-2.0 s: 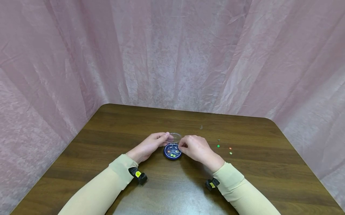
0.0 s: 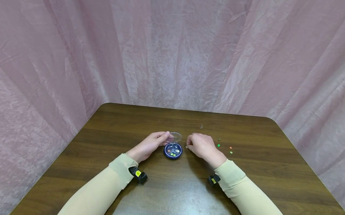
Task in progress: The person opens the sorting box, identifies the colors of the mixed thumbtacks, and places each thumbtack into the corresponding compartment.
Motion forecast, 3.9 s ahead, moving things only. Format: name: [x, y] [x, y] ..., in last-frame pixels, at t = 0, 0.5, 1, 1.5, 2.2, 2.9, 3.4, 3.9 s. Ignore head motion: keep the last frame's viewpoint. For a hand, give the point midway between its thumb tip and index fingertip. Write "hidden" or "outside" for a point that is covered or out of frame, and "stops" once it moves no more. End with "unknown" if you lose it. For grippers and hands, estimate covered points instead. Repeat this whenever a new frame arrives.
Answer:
white thumbtack: [187, 147] [186, 148] [184, 148] [183, 146] [180, 142] [177, 148] stops
right hand: [188, 147] [186, 147] [185, 149] [184, 145] [181, 141] [177, 148] stops

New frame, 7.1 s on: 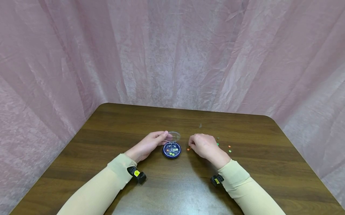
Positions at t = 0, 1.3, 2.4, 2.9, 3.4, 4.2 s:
right hand: [190, 146] [194, 148] [194, 144] [181, 143] [174, 146] [174, 146]

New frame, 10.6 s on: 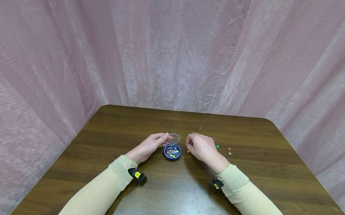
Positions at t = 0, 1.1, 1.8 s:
orange thumbtack: [188, 148] [182, 144] [175, 144]
right hand: [188, 145] [182, 144] [176, 143]

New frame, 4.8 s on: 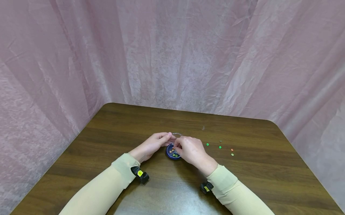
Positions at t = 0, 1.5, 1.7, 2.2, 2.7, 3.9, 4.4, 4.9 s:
orange thumbtack: hidden [191, 152] [191, 152] [190, 153] [189, 155] [190, 154] [188, 148] [183, 145]
right hand: [175, 148] [191, 152] [191, 152] [190, 153] [190, 154] [189, 154] [188, 149] [184, 146]

